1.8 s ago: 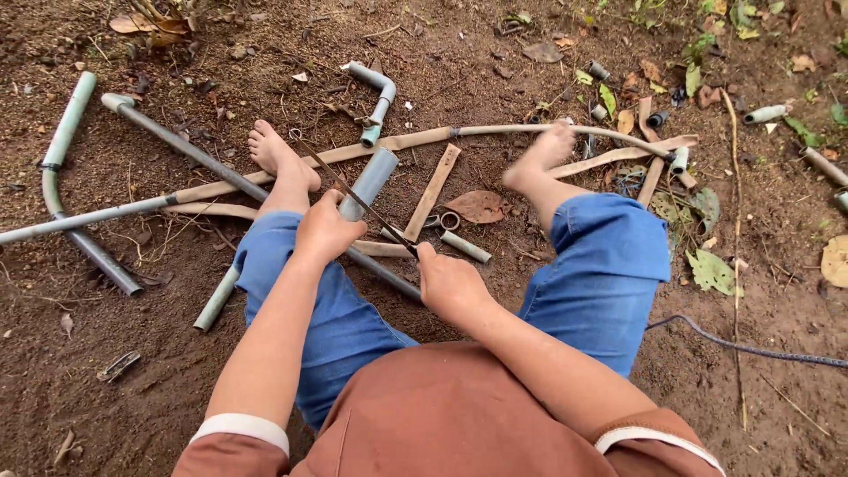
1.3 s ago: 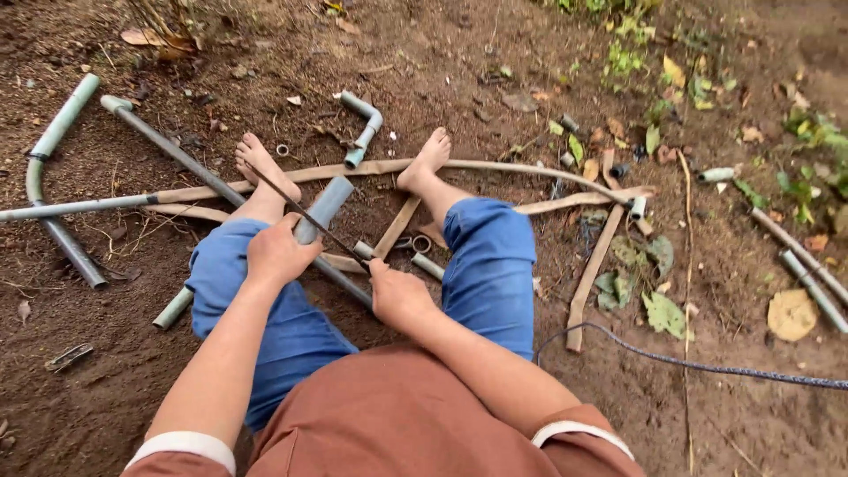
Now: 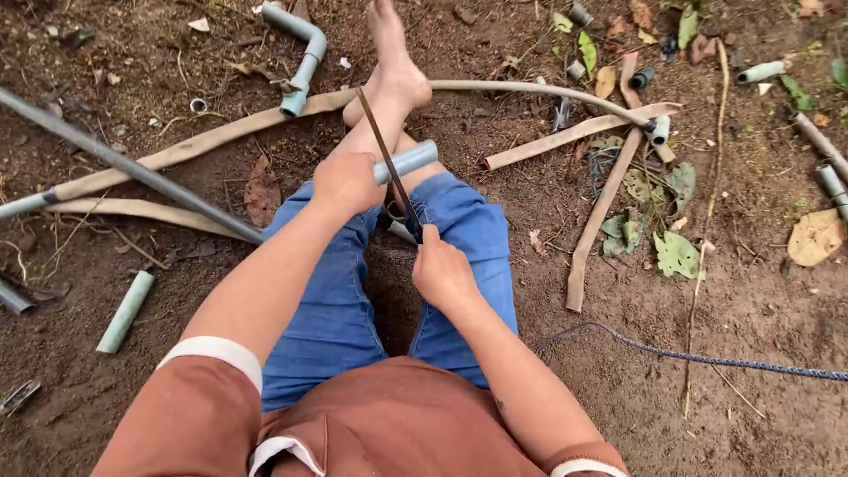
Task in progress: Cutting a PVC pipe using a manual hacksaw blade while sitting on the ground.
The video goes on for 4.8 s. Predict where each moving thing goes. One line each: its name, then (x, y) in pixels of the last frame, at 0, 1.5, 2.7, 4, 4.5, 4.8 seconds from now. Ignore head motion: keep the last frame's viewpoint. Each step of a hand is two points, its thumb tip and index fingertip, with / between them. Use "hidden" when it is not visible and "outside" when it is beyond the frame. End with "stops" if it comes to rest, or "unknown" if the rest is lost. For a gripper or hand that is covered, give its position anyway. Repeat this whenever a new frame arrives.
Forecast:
short gray PVC pipe: (388, 170) (373, 161) (373, 163) (381, 181) (374, 181) (372, 180)
hacksaw blade with black handle: (390, 164) (377, 165) (368, 151) (378, 163) (377, 164) (370, 163)
left hand: (372, 189)/(367, 170) (354, 182)/(344, 171) (361, 184)/(349, 172) (377, 193)/(359, 172) (362, 200)/(352, 188) (360, 201)/(347, 185)
right hand: (429, 246)/(430, 239) (414, 253)/(416, 239) (406, 233)/(409, 221) (414, 240)/(416, 228) (410, 240)/(412, 231) (407, 243)/(411, 233)

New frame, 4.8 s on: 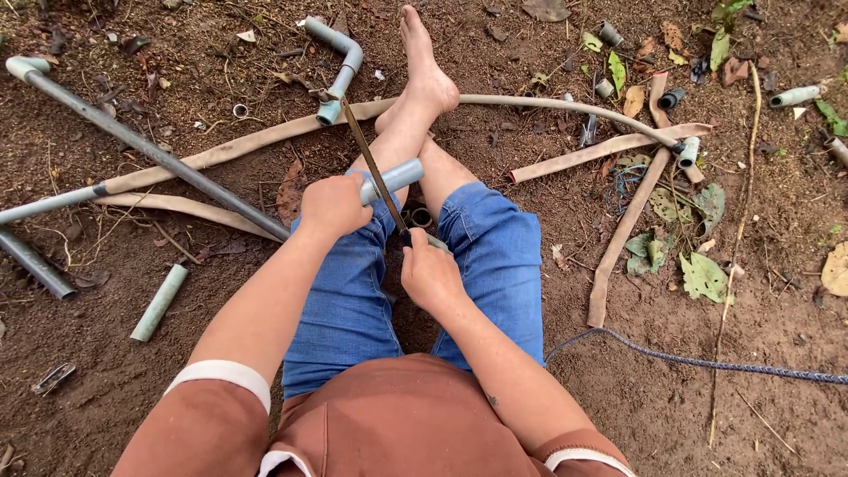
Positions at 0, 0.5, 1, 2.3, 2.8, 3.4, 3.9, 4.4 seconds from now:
hacksaw blade with black handle: (375, 170) (370, 169) (368, 167) (369, 187) (372, 189) (363, 174) (372, 182) (364, 173)
left hand: (365, 207)/(352, 191) (367, 202)/(354, 190) (358, 199)/(349, 186) (353, 204)/(343, 194) (346, 202)/(343, 193) (352, 203)/(342, 189) (355, 201)/(345, 189) (357, 208)/(346, 194)
right hand: (411, 247)/(415, 238) (407, 250)/(409, 245) (401, 239)/(405, 227) (402, 276)/(410, 268) (406, 259)/(412, 253) (393, 244)/(397, 234) (410, 262)/(415, 255) (398, 244)/(404, 229)

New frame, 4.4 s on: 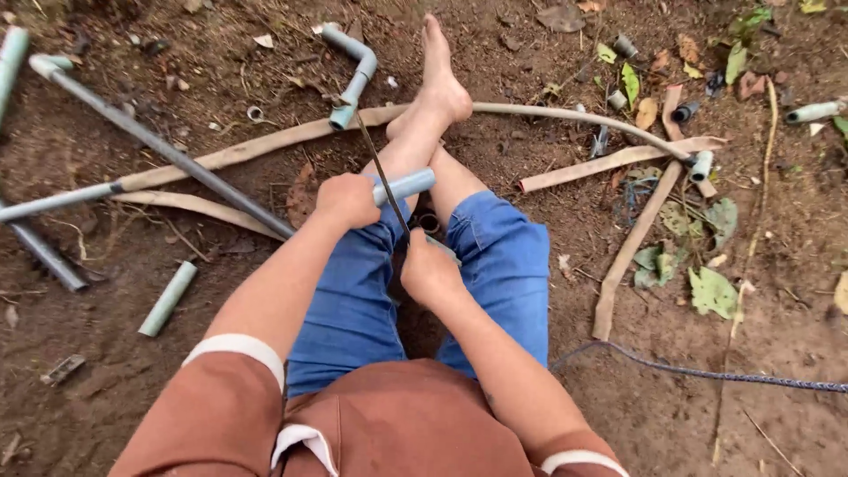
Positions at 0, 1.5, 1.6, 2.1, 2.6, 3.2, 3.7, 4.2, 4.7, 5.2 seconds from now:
short gray PVC pipe: (388, 192) (386, 177) (386, 175) (391, 156) (429, 168) (449, 192) (479, 214) (490, 242) (446, 190) (433, 205)
hacksaw blade with black handle: (383, 176) (371, 155) (368, 148) (567, 126) (597, 94) (551, 57) (622, 40) (706, 59) (719, 120) (696, 116)
left hand: (375, 210)/(365, 197) (369, 200)/(362, 186) (374, 195)/(361, 182) (378, 171)/(352, 159) (382, 155)/(377, 169) (387, 164)/(402, 167) (412, 182)/(434, 181) (455, 267)/(452, 228) (460, 233)/(460, 231) (412, 264)/(455, 222)
right hand: (415, 247)/(420, 232) (406, 221)/(409, 210) (409, 221)/(414, 211) (521, 255)/(518, 249) (531, 242)/(534, 227) (500, 185)/(502, 185) (528, 235)/(523, 192) (533, 258)/(523, 212) (564, 228)/(547, 211) (527, 238)/(522, 228)

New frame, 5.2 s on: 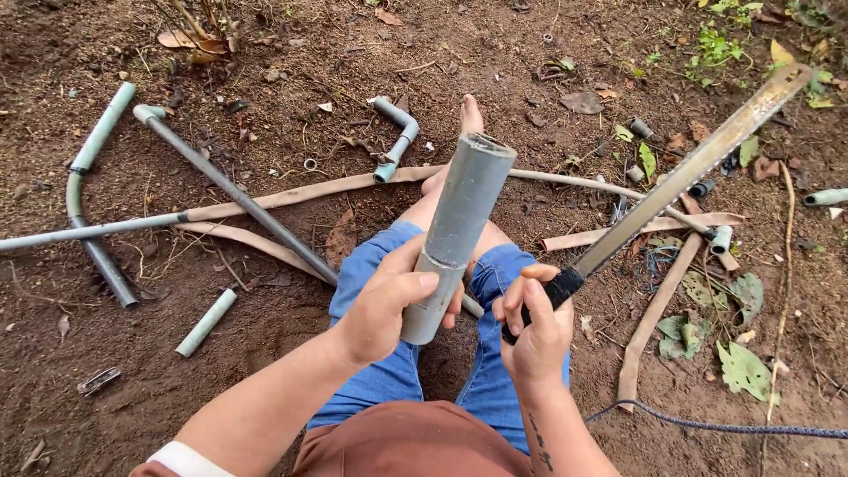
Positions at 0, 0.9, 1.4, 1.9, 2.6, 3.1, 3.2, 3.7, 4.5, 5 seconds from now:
short gray PVC pipe: (454, 236) (474, 233) (415, 232) (318, 229) (333, 208) (341, 195) (333, 191) (320, 185) (392, 162) (393, 184)
hacksaw blade with black handle: (673, 183) (675, 175) (689, 218) (565, 238) (475, 191) (483, 125) (490, 63) (460, 155) (402, 176) (403, 200)
left hand: (434, 281)/(471, 253) (458, 290)/(464, 256) (413, 283)/(422, 233) (322, 278)/(342, 225) (325, 235)/(344, 202) (339, 216)/(338, 189) (339, 216)/(335, 187) (320, 189)/(340, 187) (375, 188)/(369, 169) (375, 209)/(374, 200)
right hand: (535, 280)/(531, 272) (510, 300)/(504, 290) (544, 350)/(544, 332) (538, 368)/(562, 327) (510, 301)/(518, 274) (524, 221)/(531, 185) (517, 194)/(526, 153) (498, 236)/(480, 208) (453, 261)/(452, 239) (449, 266)/(451, 262)

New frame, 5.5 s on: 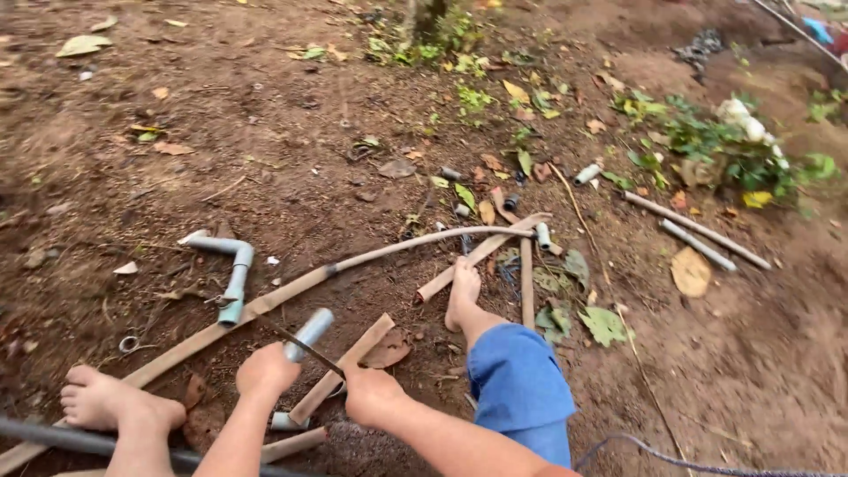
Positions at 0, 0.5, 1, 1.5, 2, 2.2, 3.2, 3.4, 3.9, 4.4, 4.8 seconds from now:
short gray PVC pipe: (301, 342) (298, 326) (274, 310) (255, 305) (292, 308) (242, 290) (267, 278) (276, 286) (314, 327) (315, 333) (316, 334)
hacksaw blade with black handle: (305, 347) (289, 318) (281, 317) (271, 316) (270, 289) (259, 303) (286, 227) (279, 227) (313, 194) (334, 223) (312, 204)
left hand: (290, 364)/(284, 364) (280, 350)/(273, 350) (260, 343)/(247, 344) (249, 346)/(240, 344) (257, 341)/(254, 333) (226, 332)/(222, 323) (231, 285)/(226, 297) (244, 304)/(241, 296) (282, 346)/(270, 339) (292, 355)/(278, 351) (289, 358)/(282, 351)
right hand: (361, 392)/(358, 377) (339, 372)/(335, 362) (328, 375)/(328, 364) (322, 377)/(327, 372) (324, 353)/(329, 343) (334, 374)/(339, 365) (348, 357)/(336, 347) (349, 349)/(344, 338) (341, 324)/(340, 291) (335, 337)/(346, 306) (335, 339)/(351, 309)

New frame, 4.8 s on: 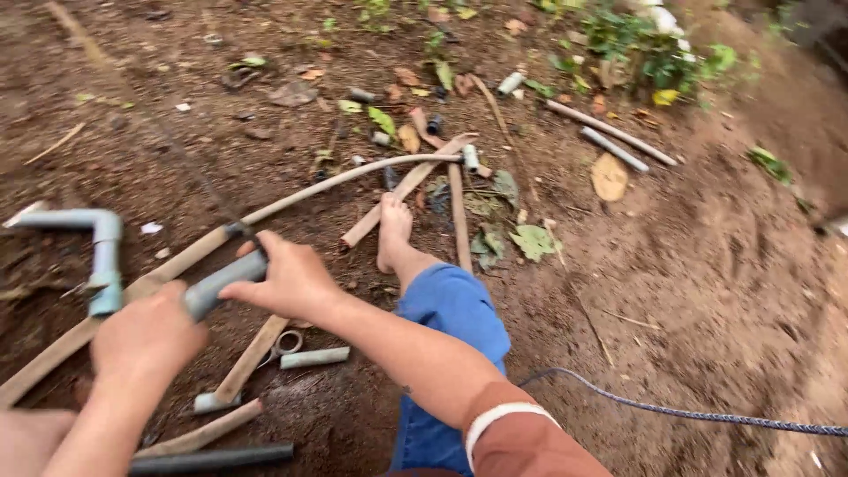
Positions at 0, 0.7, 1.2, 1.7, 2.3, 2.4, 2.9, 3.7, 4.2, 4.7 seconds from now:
short gray PVC pipe: (212, 291) (229, 289) (240, 281) (244, 287) (90, 287) (81, 279) (62, 286) (61, 301) (72, 311) (51, 299)
hacksaw blade with black handle: (162, 133) (197, 174) (269, 167) (245, 108) (133, 294) (100, 293) (76, 311) (86, 330) (90, 337) (62, 325)
left hand: (185, 322)/(176, 316) (184, 318)/(188, 315) (214, 315)/(212, 297) (219, 325)/(217, 308) (86, 326)/(61, 316) (79, 323)/(51, 312) (46, 319)/(38, 334) (43, 350)/(31, 348) (57, 353)/(47, 351) (43, 359)/(30, 358)
right hand: (231, 296)/(249, 259) (242, 300)/(266, 261) (251, 233)/(270, 239) (255, 219)/(264, 238) (223, 352)/(202, 323) (218, 357)/(200, 332) (216, 365)/(196, 341) (224, 369)/(222, 362) (214, 376)/(215, 364) (216, 380)/(221, 373)

